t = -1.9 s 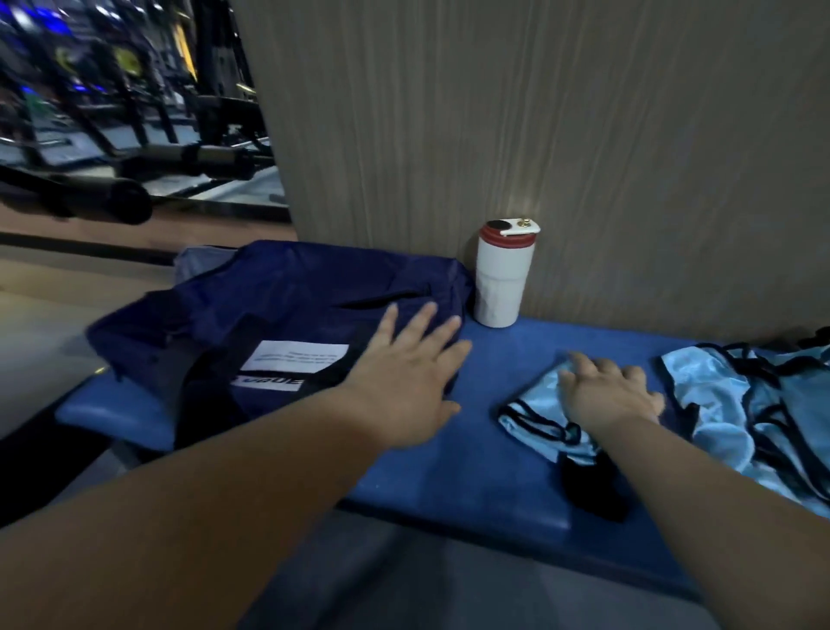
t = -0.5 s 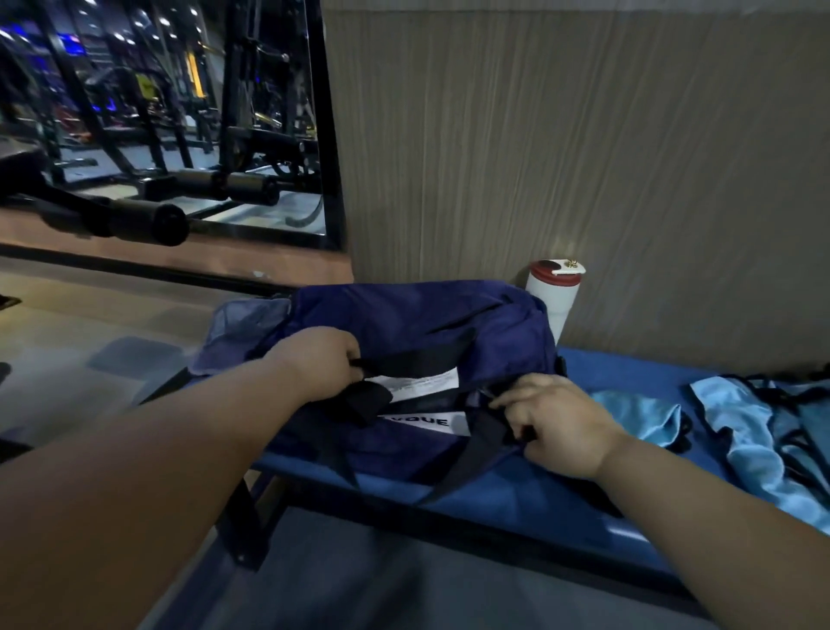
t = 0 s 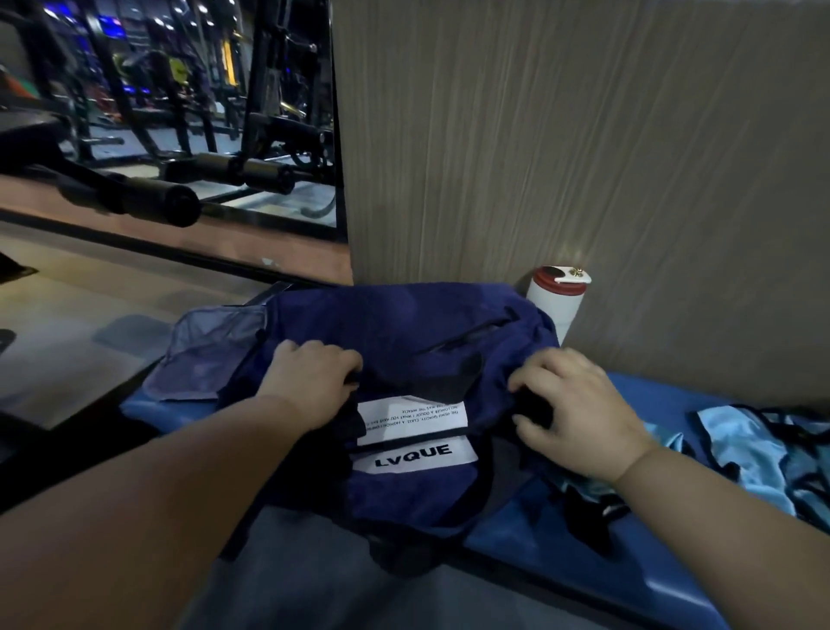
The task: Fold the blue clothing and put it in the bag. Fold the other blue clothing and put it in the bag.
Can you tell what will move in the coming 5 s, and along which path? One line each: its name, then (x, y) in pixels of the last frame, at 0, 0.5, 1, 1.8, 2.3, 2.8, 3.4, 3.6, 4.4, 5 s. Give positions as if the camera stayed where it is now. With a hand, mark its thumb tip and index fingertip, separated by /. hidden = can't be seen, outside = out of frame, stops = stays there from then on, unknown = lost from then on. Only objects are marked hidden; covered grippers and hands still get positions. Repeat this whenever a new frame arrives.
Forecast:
navy duffel bag: (396, 396) (375, 398) (364, 405) (369, 408) (367, 412) (368, 410) (351, 418) (350, 419) (347, 413) (377, 418)
light blue vest with black trim: (610, 487) (610, 487) (610, 487) (610, 487) (587, 451) (610, 444) (445, 379) (423, 410) (416, 399) (437, 407)
left hand: (361, 372)/(362, 360) (361, 457)/(373, 373) (340, 343)/(333, 295) (323, 340)/(353, 326) (345, 330)/(344, 326) (337, 346)/(335, 360) (338, 334)/(332, 352) (343, 336)/(337, 354) (340, 334)/(336, 337) (401, 312)/(356, 284)
right hand: (516, 418)/(510, 389) (483, 380)/(466, 353) (490, 310)/(489, 302) (484, 329)/(499, 327) (573, 449)/(611, 415) (618, 425)/(626, 386) (437, 348)/(412, 293) (432, 384)/(394, 348) (427, 442)/(418, 381) (677, 476)/(717, 441)

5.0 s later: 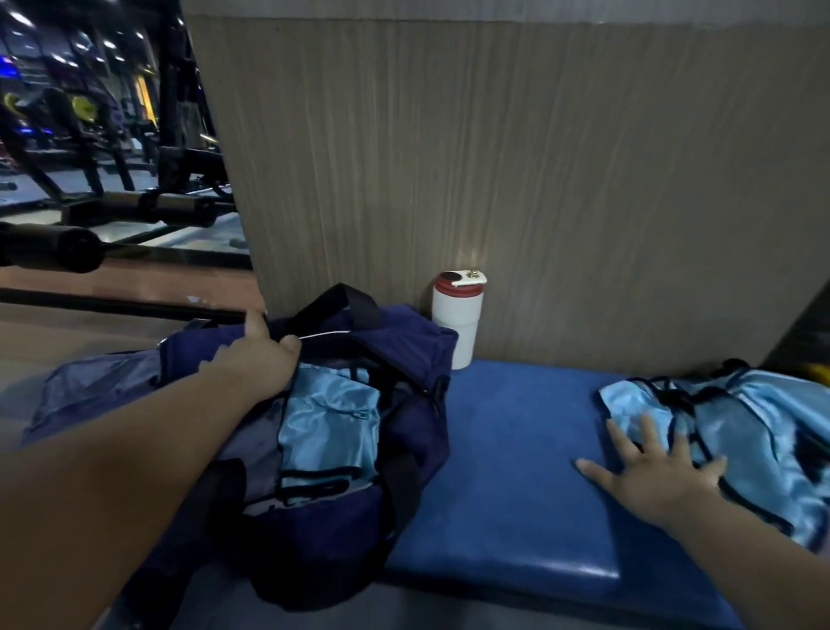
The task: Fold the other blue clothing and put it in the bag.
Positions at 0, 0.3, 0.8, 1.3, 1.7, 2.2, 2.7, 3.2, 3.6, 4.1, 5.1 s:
navy duffel bag: (266, 448) (302, 437) stops
light blue vest with black trim: (720, 442) (720, 442) (688, 455) (673, 458) (626, 471) (639, 460) (639, 460) (615, 468) (683, 480) (656, 474) (687, 454)
light blue vest with black trim: (798, 409) (798, 409) (798, 409) (798, 409) (782, 435) outside outside stops
left hand: (294, 335)/(248, 312) (346, 342)/(325, 298) (500, 408)/(474, 355) (579, 490)/(545, 425) (560, 489)/(565, 449) (500, 472)/(522, 398) (569, 488)/(556, 445) (551, 461)/(545, 432) (538, 465)/(537, 433) (498, 444)/(508, 433) (562, 336)/(567, 333)
right hand: (577, 454)/(612, 414) (603, 447)/(622, 417) (561, 453)/(567, 414) (572, 415)/(564, 373) (631, 436)/(645, 417) outside (665, 407)/(677, 380) (605, 394)/(608, 395) (796, 345)/(790, 352) (752, 435)/(758, 458) outside

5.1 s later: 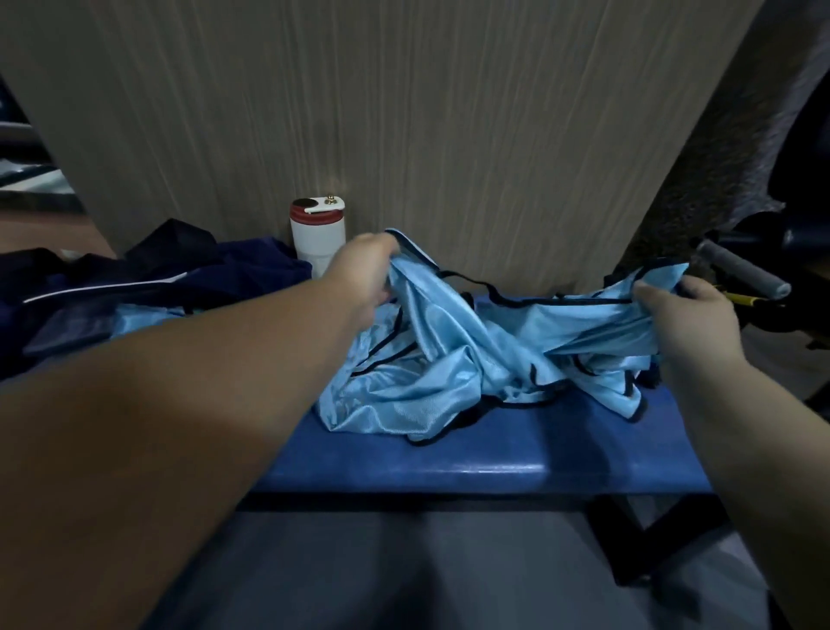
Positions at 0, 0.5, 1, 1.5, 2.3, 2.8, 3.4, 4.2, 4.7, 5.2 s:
light blue vest with black trim: (460, 351) (440, 372) (454, 367) (429, 355) (415, 360) (420, 367) (374, 374) (420, 360) (454, 349) (482, 372)
left hand: (395, 256)/(399, 253) (348, 367)/(374, 363) (426, 393)/(431, 345) (402, 301)/(400, 304) (386, 259)/(382, 271) (356, 285)/(357, 287) (319, 271)/(325, 268) unknown
right hand: (630, 280)/(633, 276) (591, 314)/(601, 318) (553, 293)/(555, 293) (572, 251)/(577, 271) (552, 253)/(551, 271) (519, 306)/(543, 302) (461, 360)/(467, 366) unknown

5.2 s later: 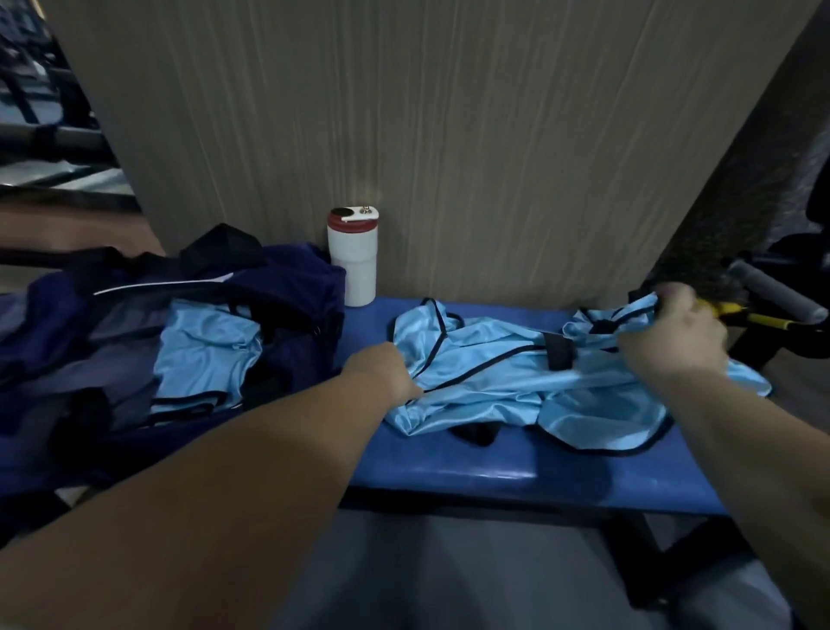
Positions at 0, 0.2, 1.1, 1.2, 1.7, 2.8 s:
light blue vest with black trim: (506, 379) (482, 374) (516, 365) (521, 369) (487, 413) (487, 417)
left hand: (418, 387)/(393, 374) (398, 357)/(389, 365) (340, 292)/(334, 298) (338, 295)/(334, 301) (383, 342)/(355, 355) (371, 351)/(363, 343)
right hand: (629, 333)/(664, 302) (547, 341)/(547, 318) (561, 312)/(573, 320) (558, 339)/(579, 342) (498, 366)/(522, 362) (485, 361)/(494, 351)

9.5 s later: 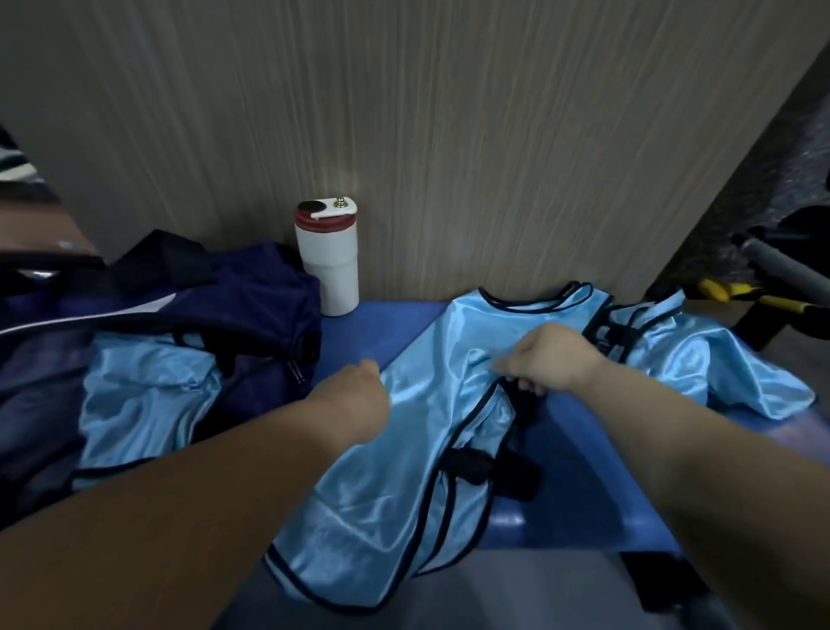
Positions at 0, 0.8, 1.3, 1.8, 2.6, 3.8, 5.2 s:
light blue vest with black trim: (415, 429) (427, 434) (421, 427) (428, 438) (450, 425) stops
left hand: (380, 393)/(364, 374) (339, 424)/(361, 384) (370, 621)/(432, 552) (437, 536)/(436, 525) (466, 458)/(460, 397) (432, 376)/(416, 349) (465, 435)/(449, 371)
right hand: (495, 366)/(518, 384) (537, 384)/(542, 394) (520, 428)/(541, 404) (540, 427)/(550, 395) (541, 361)/(572, 368) (541, 344)/(509, 314) (520, 344)/(542, 338)

